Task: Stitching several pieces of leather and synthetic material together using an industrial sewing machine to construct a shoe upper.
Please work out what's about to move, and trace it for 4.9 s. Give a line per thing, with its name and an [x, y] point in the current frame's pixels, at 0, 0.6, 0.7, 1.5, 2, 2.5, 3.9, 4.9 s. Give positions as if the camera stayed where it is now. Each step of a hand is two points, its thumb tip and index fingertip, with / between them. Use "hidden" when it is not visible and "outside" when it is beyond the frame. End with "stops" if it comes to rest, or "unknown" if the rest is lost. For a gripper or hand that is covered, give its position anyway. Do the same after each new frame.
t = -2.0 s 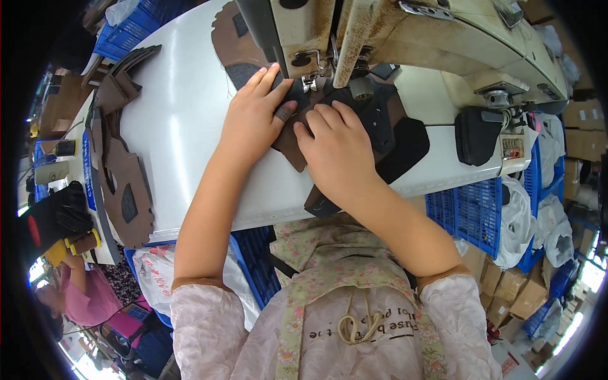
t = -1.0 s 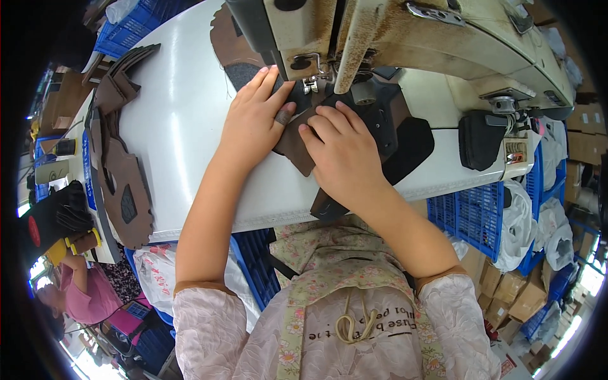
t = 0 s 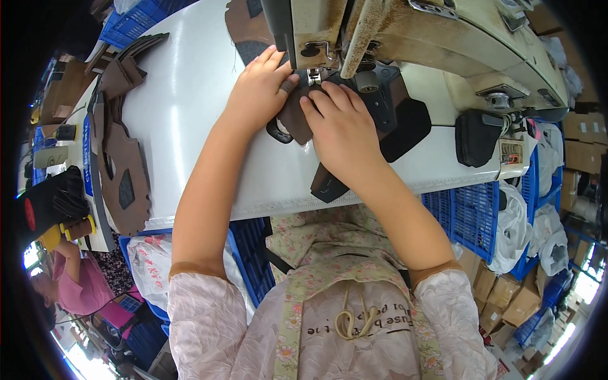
brown and black shoe upper: [318, 91] [320, 90] [319, 90] [320, 91] [314, 96] [304, 103] [301, 92] [301, 84]
left hand: [292, 79]/[294, 64] [292, 75]/[294, 66] [292, 76]/[294, 67] [289, 75]/[290, 70] [290, 98]/[282, 78] [289, 97]/[288, 80] [284, 80]/[286, 65] [281, 111]/[289, 99]

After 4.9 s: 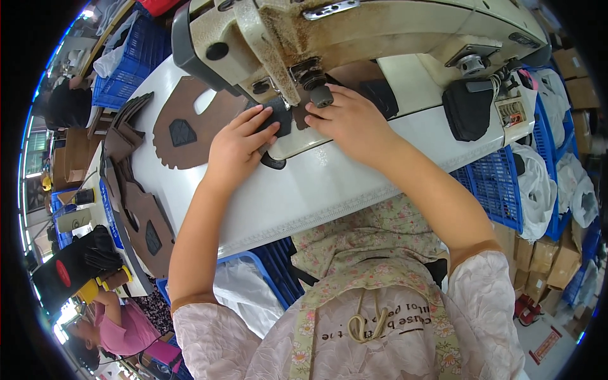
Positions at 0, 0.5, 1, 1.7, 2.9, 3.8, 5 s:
brown and black shoe upper: [280, 109] [274, 107] [273, 105] [265, 103] [247, 101] [243, 100] [233, 104]
left hand: [271, 139]/[275, 126] [271, 146]/[278, 131] [282, 147]/[283, 130] [286, 137]/[284, 120] [285, 126]/[285, 109] [285, 125]/[285, 110] [276, 123]/[277, 108]
right hand: [324, 127]/[314, 118] [320, 128]/[312, 117] [322, 122]/[312, 114] [321, 115]/[311, 108] [318, 107]/[308, 102] [318, 104]/[306, 100] [540, 63]/[532, 57]

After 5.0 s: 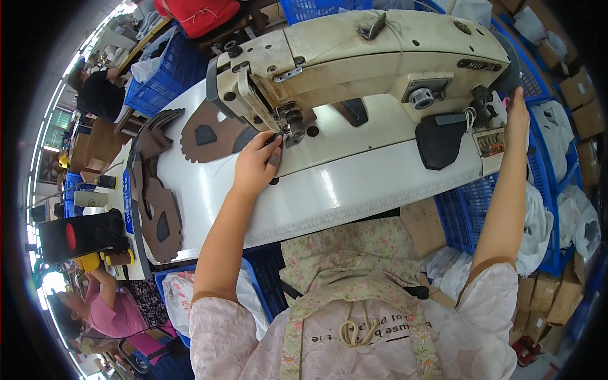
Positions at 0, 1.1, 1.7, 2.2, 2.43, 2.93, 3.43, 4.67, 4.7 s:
brown and black shoe upper: [245, 131] [241, 136] [234, 145] [247, 136] [238, 142] [223, 138] [221, 139] [205, 149] [210, 145]
orange thread snips: [492, 147] [489, 148] [465, 168] [252, 152] [270, 158] [280, 172] [270, 142] [480, 138] [481, 139]
left hand: [277, 150]/[279, 139] [266, 147]/[267, 135] [282, 150]/[276, 131] [298, 145]/[295, 131] [291, 147]/[282, 131] [261, 135]/[251, 125] [254, 139]/[244, 122] [245, 138]/[234, 124] [246, 136]/[236, 123]
right hand: [519, 87]/[515, 84] [491, 154]/[488, 146] [472, 142]/[463, 132] [241, 147]/[281, 92] [260, 156]/[268, 126] [270, 180]/[271, 155] [270, 126]/[261, 134] [470, 147]/[468, 135] [492, 142]/[490, 131]

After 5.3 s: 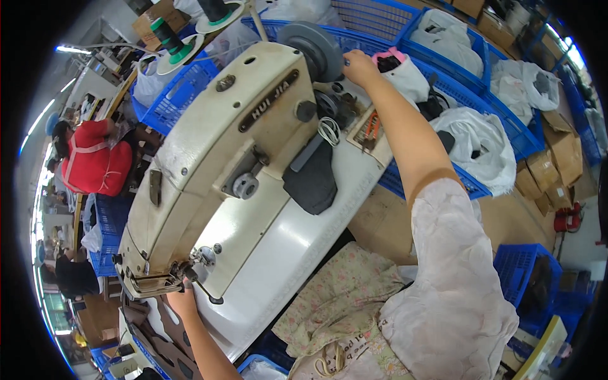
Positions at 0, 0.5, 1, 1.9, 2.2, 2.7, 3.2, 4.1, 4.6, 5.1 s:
brown and black shoe upper: [161, 313] [170, 314] [156, 302] [197, 379] [294, 370] [295, 319] [288, 306] [294, 299] [285, 310] [286, 311]
dark gray pointed fabric patch: hidden hidden [395, 52] [178, 376] [295, 354] [297, 286] [290, 270] [238, 297] [239, 288] [234, 279]
left hand: [187, 280]/[178, 276] [189, 271]/[180, 273] [153, 285]/[148, 283] outside/[194, 373] outside [231, 308]/[217, 296] [228, 310]/[218, 290] [234, 290]/[218, 279] [232, 289]/[218, 275] [234, 294]/[220, 279]
right hand: [340, 66]/[341, 56] [337, 63]/[345, 51] [401, 51]/[404, 46] [171, 365]/[185, 357] [286, 354]/[296, 338] [278, 279]/[296, 266] [277, 259]/[294, 249] [251, 301]/[244, 295] [251, 299]/[239, 287] [234, 283]/[224, 265]

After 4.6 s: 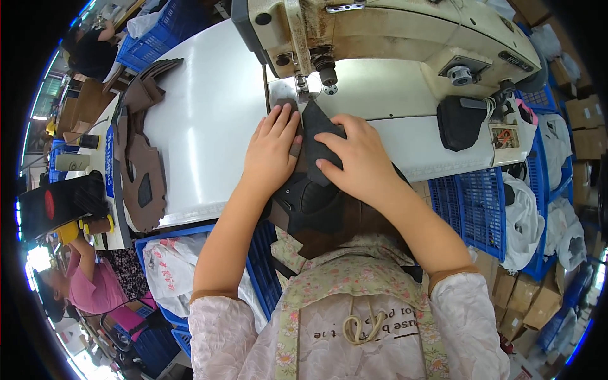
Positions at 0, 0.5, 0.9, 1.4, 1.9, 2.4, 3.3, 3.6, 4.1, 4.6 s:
brown and black shoe upper: [333, 199] [335, 202] [336, 211] [337, 212] [339, 203] [336, 202] [336, 200] [335, 199] [334, 196] [333, 187]
dark gray pointed fabric patch: [322, 141] [326, 128] [293, 125] [319, 162] [326, 139] [330, 130] [328, 128] [327, 128] [325, 123] [324, 116]
left hand: [296, 138]/[296, 113] [294, 143]/[295, 117] [297, 159]/[297, 140] [297, 154]/[299, 127] [307, 140]/[309, 114] [307, 140]/[310, 113] [309, 140]/[311, 113] [309, 140]/[311, 113] [307, 134]/[310, 110] [305, 126]/[307, 103]
right hand: [323, 162]/[323, 140] [327, 131]/[326, 107] [298, 121]/[294, 106] [323, 163]/[319, 146] [330, 154]/[330, 135] [330, 158]/[330, 135] [327, 160]/[327, 134] [327, 160]/[326, 135] [325, 154]/[324, 130] [323, 146]/[320, 123]

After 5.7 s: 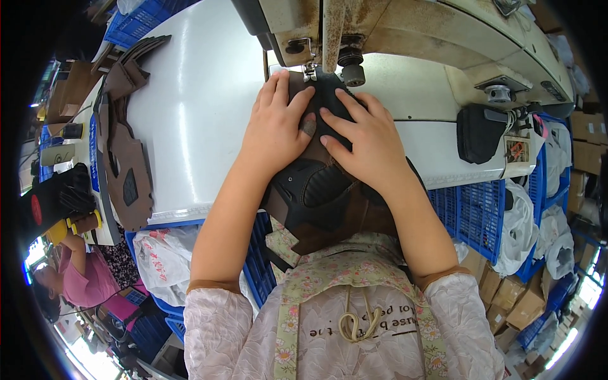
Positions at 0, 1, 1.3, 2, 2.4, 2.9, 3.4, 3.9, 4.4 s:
brown and black shoe upper: [334, 185] [337, 186] [337, 186] [337, 185] [335, 185] [331, 182] [329, 177] [328, 172] [332, 163]
dark gray pointed fabric patch: hidden hidden hidden [334, 104] [334, 102] [334, 99] [334, 97] [334, 95] [334, 88]
left hand: [307, 116]/[310, 88] [306, 113]/[311, 87] [305, 114]/[311, 87] [305, 117]/[308, 87] [302, 129]/[296, 95] [305, 124]/[295, 92] [302, 119]/[291, 88] [302, 126]/[289, 90] unknown

